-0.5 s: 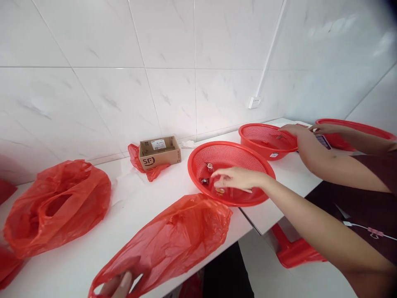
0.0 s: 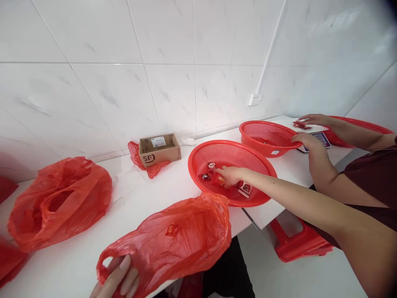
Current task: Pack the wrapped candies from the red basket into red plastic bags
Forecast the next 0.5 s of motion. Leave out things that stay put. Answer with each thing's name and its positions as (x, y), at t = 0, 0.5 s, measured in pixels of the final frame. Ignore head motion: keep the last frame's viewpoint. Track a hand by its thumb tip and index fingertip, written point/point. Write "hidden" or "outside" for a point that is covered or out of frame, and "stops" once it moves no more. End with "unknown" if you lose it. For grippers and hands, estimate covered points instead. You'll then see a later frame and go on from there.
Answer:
handful of wrapped candies: (216, 176) (209, 172)
right hand: (225, 191)/(213, 172) (208, 188)/(193, 155)

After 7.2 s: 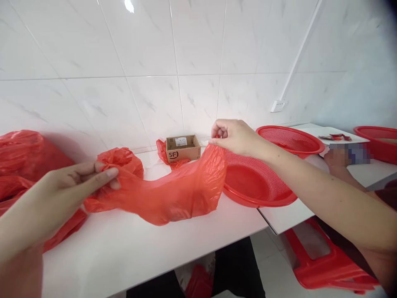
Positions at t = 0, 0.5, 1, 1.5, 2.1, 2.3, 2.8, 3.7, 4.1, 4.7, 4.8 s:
red plastic bag: (171, 192) (166, 197) (168, 197) (178, 196) (177, 188) (170, 204) (174, 204) (185, 212) (186, 199) (178, 219) (172, 218)
right hand: (211, 143)/(214, 143) (150, 158)/(149, 155) (167, 163)/(166, 160) (168, 165)/(159, 168) (192, 149)/(197, 157) (172, 139)/(176, 153) (166, 175)/(176, 164) (183, 158)/(183, 168) (188, 183)/(192, 188) (180, 186)/(182, 181) (178, 186)/(181, 179)

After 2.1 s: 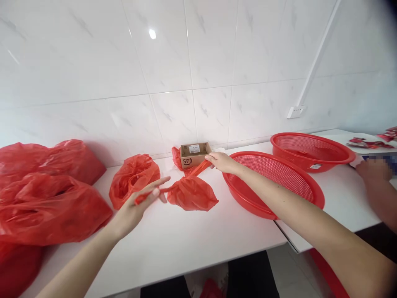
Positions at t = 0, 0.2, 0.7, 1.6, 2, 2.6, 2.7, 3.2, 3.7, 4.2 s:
red plastic bag: (191, 192) (184, 205) (189, 205) (199, 213) (199, 202) (192, 221) (187, 219) (185, 214) (189, 238) (181, 224)
left hand: (159, 189)/(165, 200) (169, 169)/(178, 174) (181, 172)/(175, 186) (187, 178)/(186, 182) (191, 188)/(190, 188) (189, 191)/(184, 187) (189, 193)/(186, 187) (189, 191)/(191, 186) (187, 197)/(187, 200) (177, 195)/(178, 199)
right hand: (205, 156)/(209, 163) (187, 146)/(191, 159) (182, 179)/(190, 169) (197, 164)/(197, 173) (202, 187)/(205, 192) (193, 190)/(195, 185) (192, 189)/(195, 183) (191, 189)/(192, 189) (204, 197)/(202, 200) (187, 208)/(184, 199)

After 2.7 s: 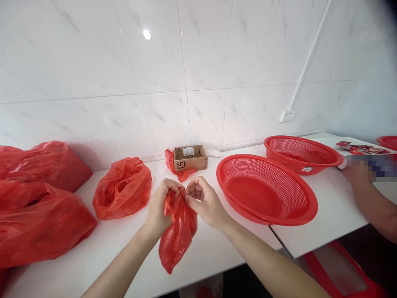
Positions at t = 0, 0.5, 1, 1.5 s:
red plastic bag: (178, 232) (176, 226) (180, 253) (171, 238)
left hand: (182, 201)/(178, 195) (181, 200)/(184, 194) (179, 206)/(179, 210) (168, 205)/(169, 209)
right hand: (185, 197)/(188, 191) (183, 198)/(184, 197) (197, 205)/(195, 209) (178, 219)/(176, 208)

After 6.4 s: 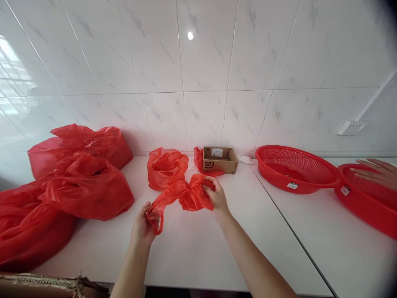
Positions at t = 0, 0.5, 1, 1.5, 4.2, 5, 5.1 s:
red plastic bag: (198, 192) (217, 217) (219, 213) (224, 212) (224, 254) (231, 255) (230, 257)
crumpled red plastic bag: (166, 201) (198, 201) (147, 141) hidden hidden hidden hidden
handful of red wrapped candies: hidden hidden hidden hidden (266, 200) (250, 199) (249, 199)
left hand: (155, 206)/(149, 207) (198, 216)/(202, 202) (151, 169)/(147, 156) (214, 210)/(211, 195) (191, 238)/(188, 231) (202, 237)/(200, 246) (202, 238)/(201, 243)
right hand: (201, 185)/(204, 180) (220, 201)/(219, 199) (223, 198)/(222, 202) unknown

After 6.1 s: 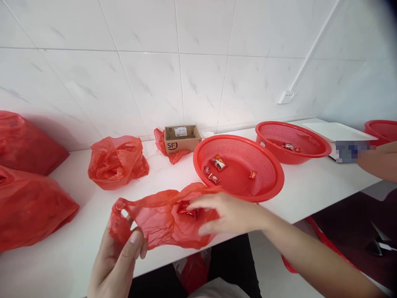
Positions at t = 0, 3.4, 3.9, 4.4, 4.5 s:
red plastic bag: hidden (179, 211) (156, 217) (139, 210) (153, 209)
handful of red wrapped candies: hidden (181, 214) (172, 217) hidden hidden
orange and red wrapped candies: (215, 168) (173, 219) (169, 207) hidden hidden
small orange wrapped candy: (252, 175) (191, 168) hidden hidden hidden
right hand: (201, 224)/(187, 202) (197, 182)/(180, 168) (213, 203)/(209, 205) (200, 128)/(193, 124) (173, 133)/(161, 130)

